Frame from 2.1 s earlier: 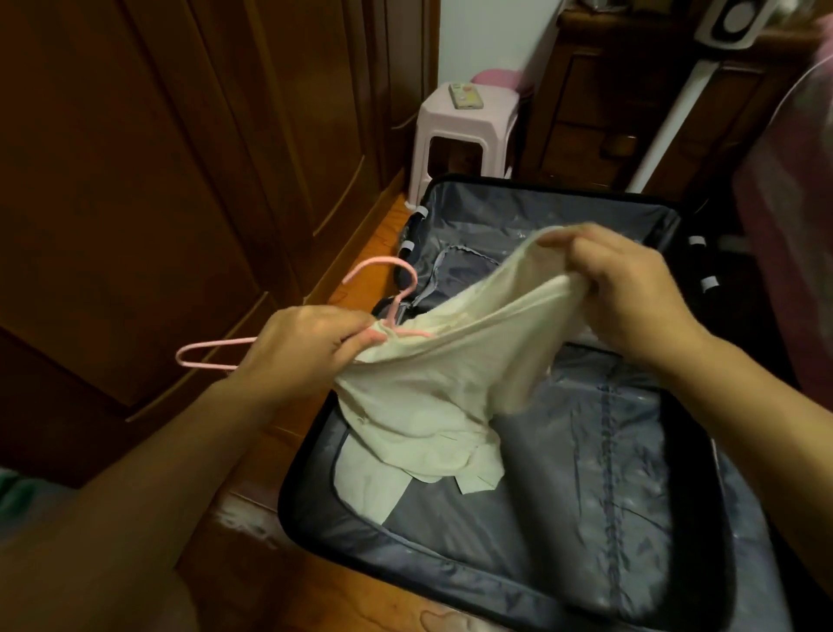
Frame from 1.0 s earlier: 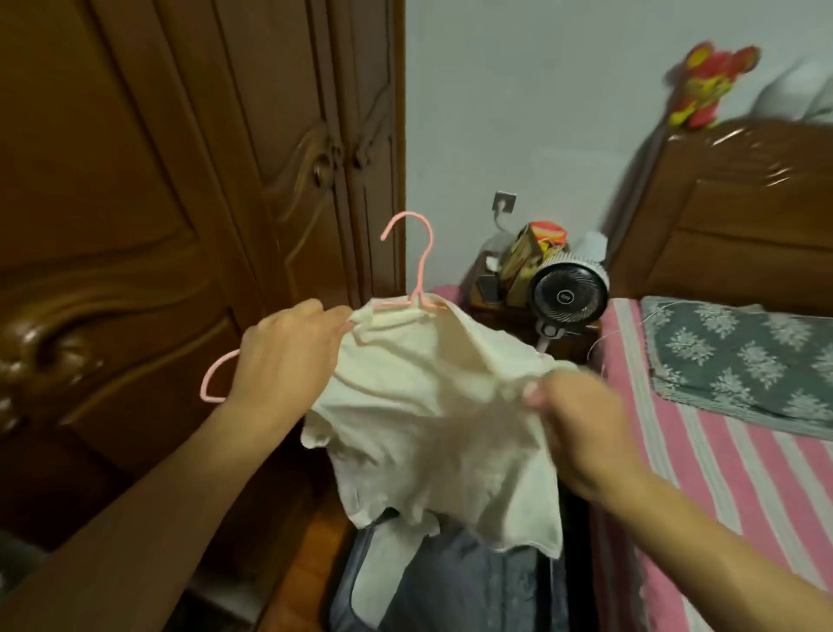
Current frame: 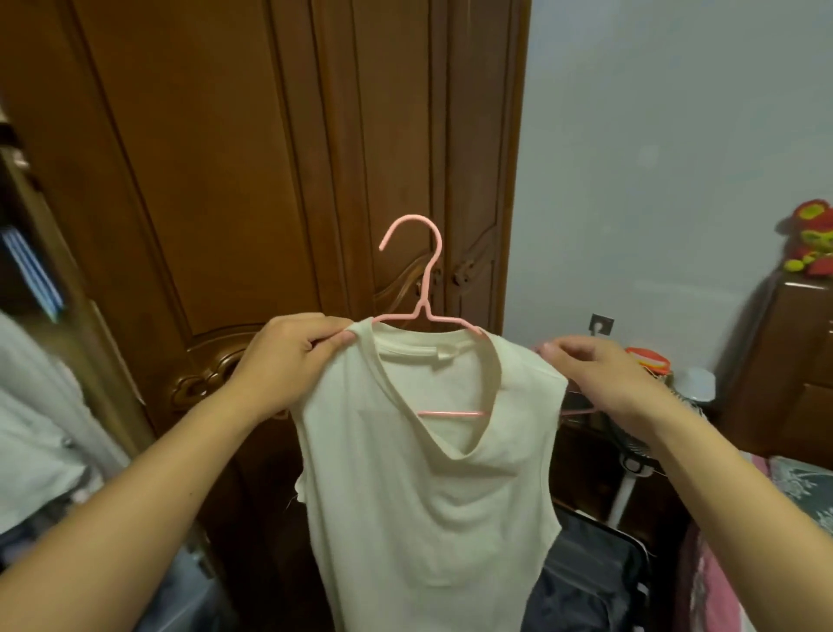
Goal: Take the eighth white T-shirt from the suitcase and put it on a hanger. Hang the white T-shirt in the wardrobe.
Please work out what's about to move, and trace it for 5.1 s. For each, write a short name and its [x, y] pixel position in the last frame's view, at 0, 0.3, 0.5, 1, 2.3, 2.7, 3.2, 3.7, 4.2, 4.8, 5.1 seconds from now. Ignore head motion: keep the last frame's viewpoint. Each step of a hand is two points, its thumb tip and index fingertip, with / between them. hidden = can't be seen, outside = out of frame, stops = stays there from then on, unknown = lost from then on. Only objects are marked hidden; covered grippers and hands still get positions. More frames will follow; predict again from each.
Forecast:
white T-shirt with white label: [423, 489] [415, 498] [414, 504] [391, 522] [300, 535] [171, 484] outside outside outside stops
pink hanger: [427, 332] [418, 341] [424, 348] [371, 377] [272, 357] [76, 314] outside outside outside stops
left hand: [348, 330]/[364, 323] [340, 350]/[356, 342] [331, 366]/[348, 354] [334, 379]/[337, 378] [235, 354]/[232, 366] [67, 316]/[74, 309] outside outside outside outside outside
right hand: [542, 338]/[525, 356] [520, 325]/[508, 334] [479, 353]/[487, 367] [444, 373]/[450, 396] [378, 379]/[383, 384] [218, 364]/[185, 328] outside outside outside [17, 277]/[7, 262] outside

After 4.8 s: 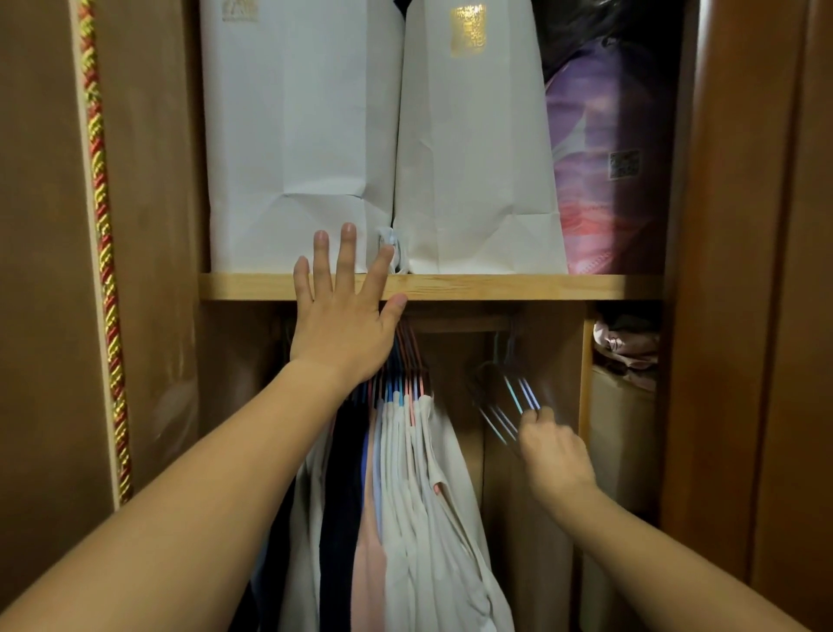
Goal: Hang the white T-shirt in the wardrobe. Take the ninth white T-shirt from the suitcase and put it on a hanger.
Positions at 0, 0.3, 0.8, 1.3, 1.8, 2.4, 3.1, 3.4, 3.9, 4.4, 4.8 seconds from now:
light blue hanger: [505, 404] [496, 398] outside hidden hidden hidden hidden hidden hidden hidden hidden
left hand: [398, 291]/[381, 238] [398, 290]/[381, 239] outside unknown
right hand: [541, 448]/[533, 427] [510, 410]/[512, 414] outside unknown

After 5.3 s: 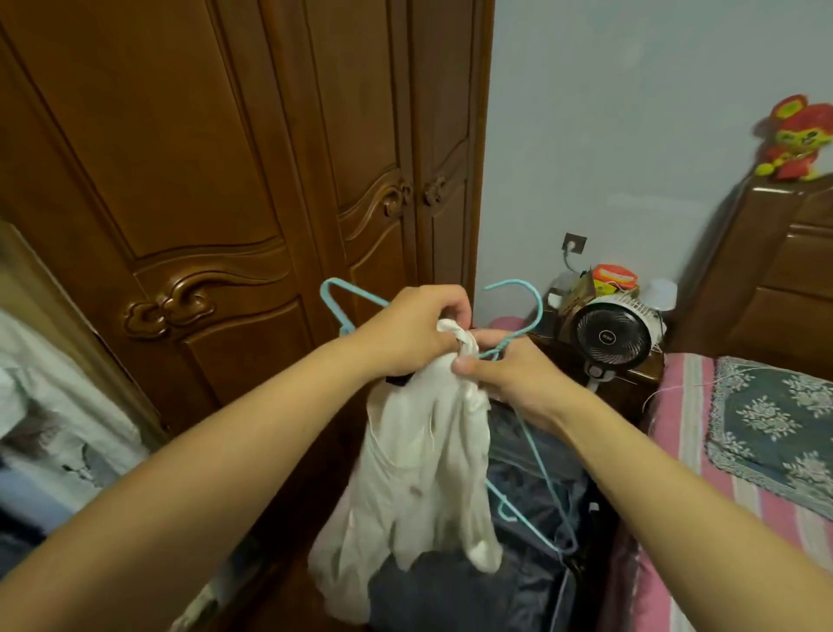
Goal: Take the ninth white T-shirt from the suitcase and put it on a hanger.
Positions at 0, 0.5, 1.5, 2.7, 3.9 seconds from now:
white T-shirt with dark label: [414, 476] [445, 479] [394, 477] [435, 476] [411, 491]
light blue hanger: [475, 397] [529, 377] [531, 449] [535, 385] [431, 339]
left hand: [464, 342]/[467, 331] [332, 430]/[338, 408] [403, 399]/[421, 362] [378, 253]/[380, 251] [449, 265]/[443, 301]
right hand: [453, 366]/[443, 347] [497, 318]/[491, 329] [545, 416]/[543, 431] [559, 343]/[564, 350] [464, 463]/[458, 409]

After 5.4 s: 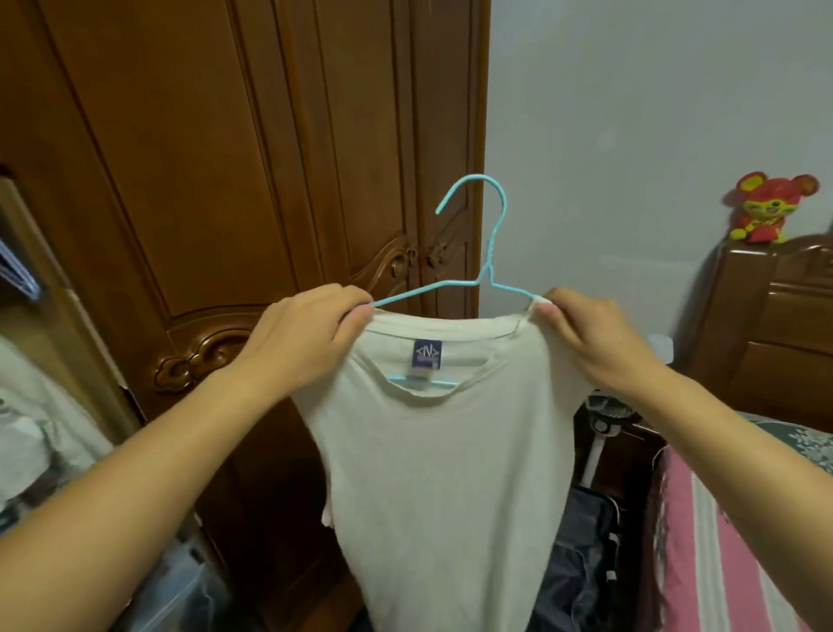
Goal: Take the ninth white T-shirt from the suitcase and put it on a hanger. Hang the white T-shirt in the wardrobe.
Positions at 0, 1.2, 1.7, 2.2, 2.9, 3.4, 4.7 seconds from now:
white T-shirt with dark label: [449, 476] [340, 485] [217, 486] [94, 455] outside outside outside
light blue hanger: [475, 306] [250, 340] [83, 314] outside outside outside outside
left hand: [369, 304]/[371, 302] [209, 349]/[218, 333] [106, 326]/[114, 318] outside outside outside outside
right hand: [542, 301]/[539, 315] [397, 372]/[385, 365] [196, 344]/[205, 353] [34, 321]/[45, 331] outside outside outside

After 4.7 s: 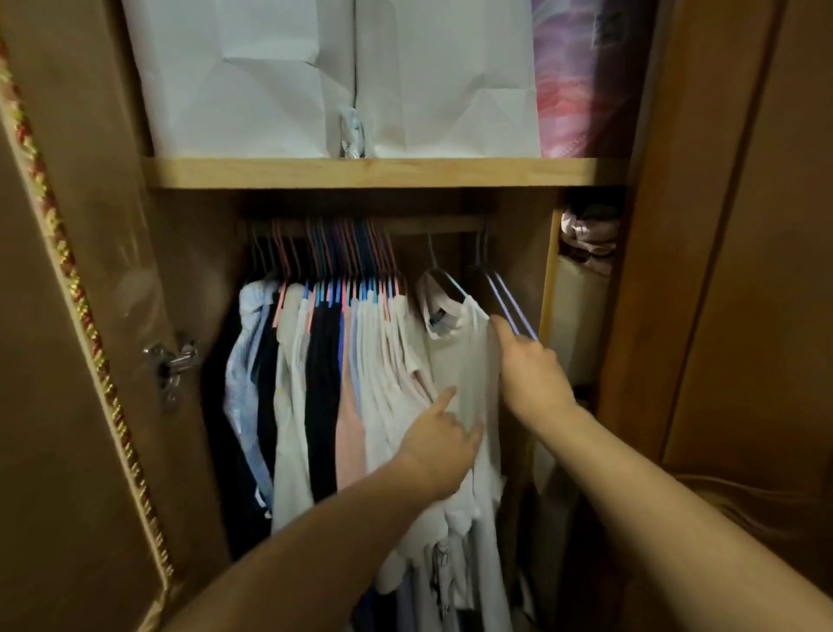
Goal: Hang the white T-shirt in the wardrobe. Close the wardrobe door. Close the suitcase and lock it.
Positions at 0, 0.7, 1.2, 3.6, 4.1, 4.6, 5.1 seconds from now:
white T-shirt with dark label: [466, 417] [473, 463] [473, 463] hidden hidden hidden hidden
light blue hanger: [442, 280] [468, 343] [468, 343] hidden hidden hidden hidden
wooden wardrobe door: [65, 391] [65, 391] outside hidden hidden hidden hidden
left hand: [450, 454]/[463, 426] outside unknown
right hand: [504, 356]/[492, 319] outside outside outside outside outside outside

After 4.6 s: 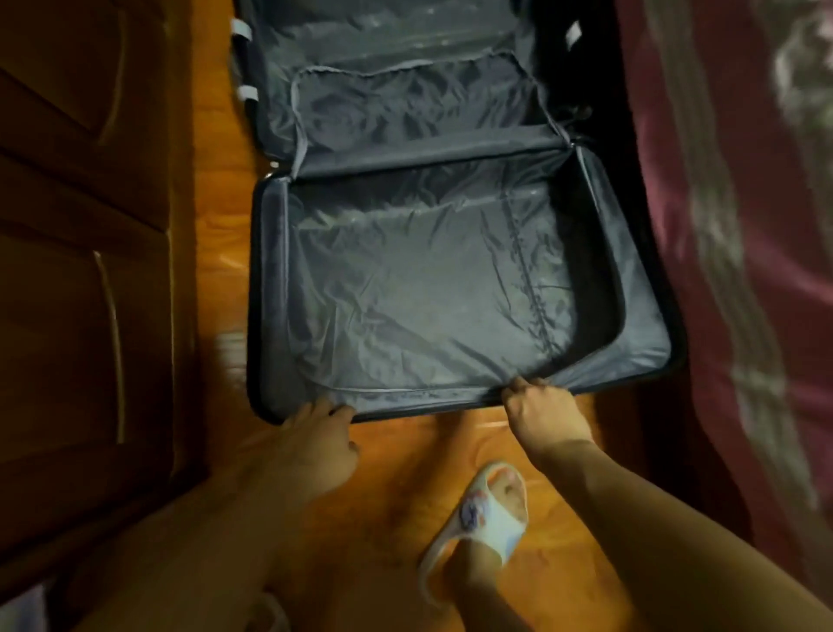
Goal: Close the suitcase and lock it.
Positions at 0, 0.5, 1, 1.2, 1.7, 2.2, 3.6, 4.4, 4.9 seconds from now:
black suitcase with gray lining: [442, 195] [460, 361] [454, 435] [458, 401] stops
left hand: [353, 436]/[354, 401] outside outside outside/[365, 612] [328, 412]/[333, 409] [301, 628]/[318, 607] [263, 525]/[276, 497] [442, 560]/[460, 535] [460, 463]/[455, 458]
right hand: [520, 396]/[507, 389] outside outside outside [427, 532]/[451, 501] outside outside outside [631, 500]/[636, 482]

